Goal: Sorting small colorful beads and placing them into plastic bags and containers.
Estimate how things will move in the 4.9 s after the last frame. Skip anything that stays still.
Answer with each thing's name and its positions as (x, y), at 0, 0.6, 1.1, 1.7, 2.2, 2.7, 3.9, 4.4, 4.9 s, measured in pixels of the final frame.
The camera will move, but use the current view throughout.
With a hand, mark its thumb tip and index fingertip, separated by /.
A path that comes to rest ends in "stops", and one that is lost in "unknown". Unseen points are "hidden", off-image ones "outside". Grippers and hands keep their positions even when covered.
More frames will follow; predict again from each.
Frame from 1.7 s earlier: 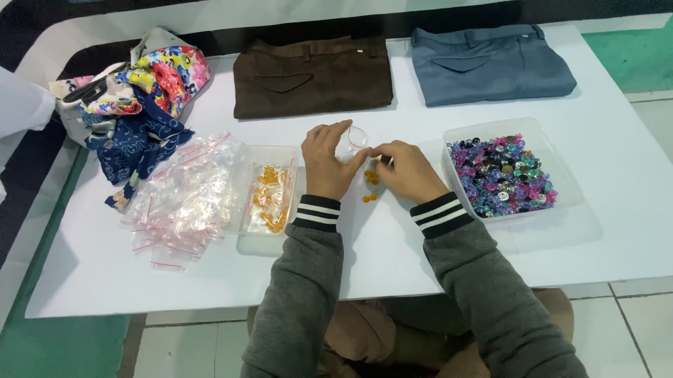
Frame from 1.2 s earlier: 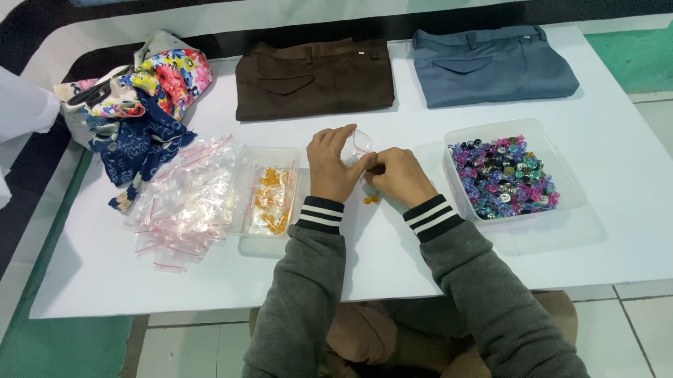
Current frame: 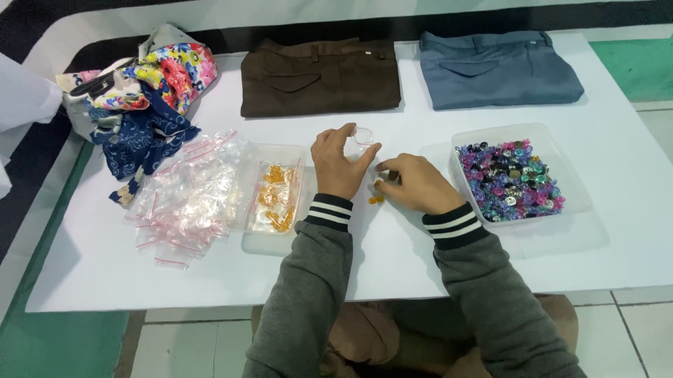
small clear zip bag: (362, 143) (373, 147) (372, 147) (375, 146) (378, 149) (378, 154) (384, 182) (382, 172) (385, 154)
pair of orange beads: (380, 183) (382, 138) hidden hidden hidden hidden hidden hidden hidden
pair of orange beads: (375, 200) (375, 200) (375, 200) (389, 172) hidden hidden hidden hidden hidden
left hand: (378, 145)/(356, 125) (387, 154)/(366, 130) (386, 153)/(365, 131) (390, 154)/(368, 130) (390, 156)/(374, 133) (393, 165)/(380, 124) (384, 169)/(388, 168) (373, 156)/(370, 152) (382, 170)/(375, 153)
right hand: (378, 181)/(381, 171) (384, 138)/(382, 134) (388, 181)/(388, 170) (392, 176)/(388, 171) (378, 143)/(377, 133) (386, 151)/(382, 153) (390, 148)/(390, 161) (387, 165)/(381, 153) (392, 150)/(397, 137)

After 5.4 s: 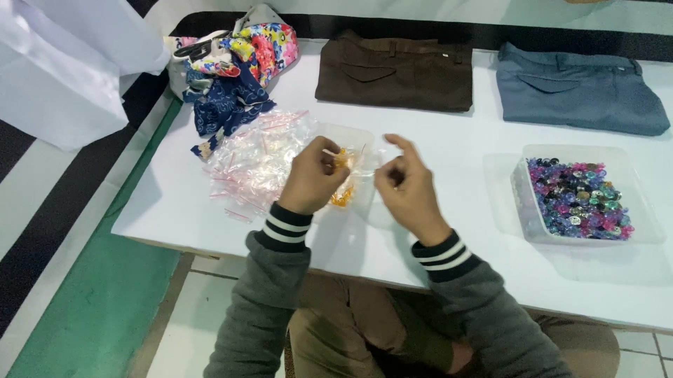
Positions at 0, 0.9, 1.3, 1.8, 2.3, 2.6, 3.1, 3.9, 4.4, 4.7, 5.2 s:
small clear zip bag: (349, 162) (355, 187) (339, 198) stops
left hand: (345, 171)/(337, 152) (348, 196)/(359, 182) (422, 247)/(434, 241) (456, 251)/(462, 246) (487, 206)/(493, 199) (563, 185)/(591, 181) (545, 181)/(569, 172) (551, 181)/(568, 178) (575, 201)/(561, 195) (574, 207)/(560, 206) (552, 188)/(560, 195)
right hand: (381, 172)/(388, 138) (400, 197)/(401, 186) (448, 248)/(446, 233) (475, 252)/(467, 238) (515, 254)/(514, 236) (623, 210)/(597, 242) (599, 192)/(574, 218) (640, 209)/(606, 198) (622, 190)/(608, 192) (625, 199)/(599, 191) (584, 190)/(580, 180)

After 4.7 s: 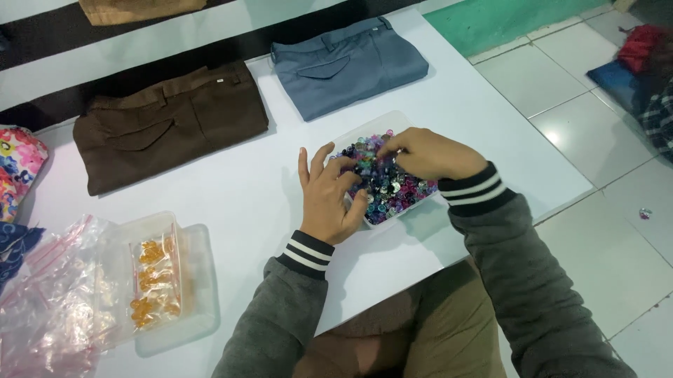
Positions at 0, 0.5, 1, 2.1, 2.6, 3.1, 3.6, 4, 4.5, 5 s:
left hand: (364, 190)/(360, 188) (340, 180)/(352, 180) (350, 173)/(356, 159) (357, 167)/(355, 159) (355, 168)/(353, 160) (353, 169)/(355, 156) (337, 179)/(350, 148) (335, 180)/(350, 150) (340, 180)/(352, 156) (346, 183)/(351, 159)
right hand: (399, 156)/(384, 152) (370, 161)/(364, 152) (381, 150)/(373, 144) (405, 136)/(401, 135) (385, 149)/(382, 141) (387, 149)/(381, 144) (385, 180)/(370, 178) (400, 152)/(381, 152) (384, 178)/(382, 196) (425, 188)/(434, 202)

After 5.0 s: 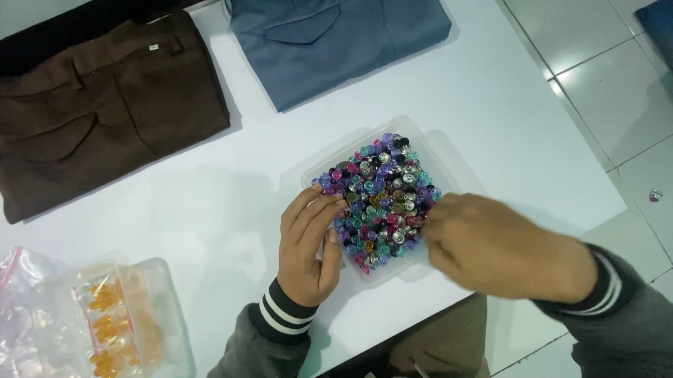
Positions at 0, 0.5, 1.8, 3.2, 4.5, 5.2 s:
orange bead: hidden hidden hidden (336, 259) (205, 221) (211, 231)
left hand: (334, 236)/(343, 204) (333, 235)/(347, 207) (344, 246)/(348, 236) (334, 249)/(336, 244) (216, 225)/(205, 214) (268, 309)/(252, 287)
right hand: (437, 249)/(445, 263) (375, 253)/(368, 247) (388, 233)/(370, 213) (391, 229)/(385, 212) (228, 238)/(221, 218) (273, 299)/(272, 268)

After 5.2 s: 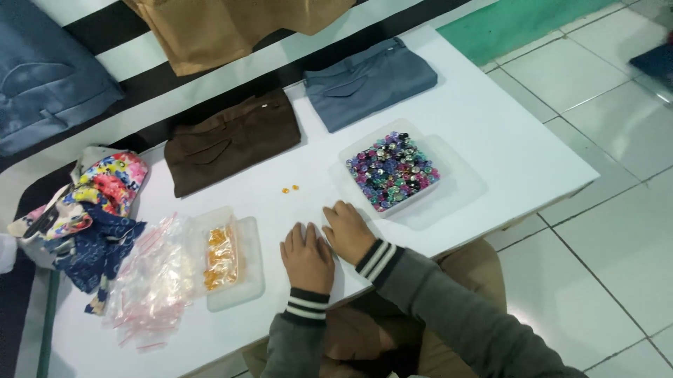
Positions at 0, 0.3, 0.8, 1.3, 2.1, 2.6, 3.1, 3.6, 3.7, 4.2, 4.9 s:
left hand: (321, 241)/(312, 225) (343, 215)/(339, 210) (353, 152)/(359, 144) (351, 158)/(359, 149) (355, 156)/(362, 152) (364, 162)/(364, 154) (365, 161)/(365, 152) (367, 162)/(367, 155) (366, 161)/(367, 153) (372, 158)/(372, 149) (374, 157)/(373, 152)
right hand: (324, 227)/(324, 210) (361, 255)/(362, 247) (386, 249)/(380, 243) (398, 172)/(394, 169) (407, 153)/(404, 145) (403, 171)/(402, 163) (399, 160)/(397, 156) (398, 168)/(395, 166) (396, 165)/(391, 158) (376, 152)/(375, 144) (402, 170)/(401, 162)

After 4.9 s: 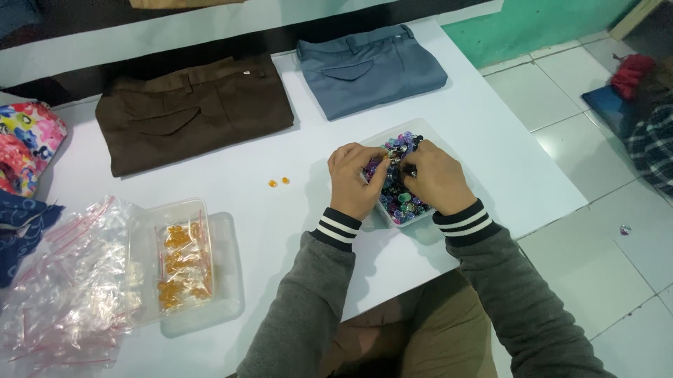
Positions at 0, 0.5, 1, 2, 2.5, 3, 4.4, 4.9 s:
orange bead: (386, 154) (390, 157) (290, 176) (273, 190) stops
orange bead: hidden (396, 161) (308, 197) (282, 188) stops
left hand: (389, 159)/(388, 153) (389, 163)/(392, 152) (293, 187)/(292, 175) (272, 201)/(262, 191) (311, 239)/(311, 226) (372, 149)/(380, 138) (371, 155)/(385, 151) (371, 156)/(384, 154)
right hand: (407, 176)/(406, 166) (393, 165)/(393, 160) (306, 205)/(308, 201) (296, 206)/(293, 195) (331, 257)/(323, 243) (399, 150)/(393, 137) (395, 164)/(391, 156) (394, 161)/(389, 154)

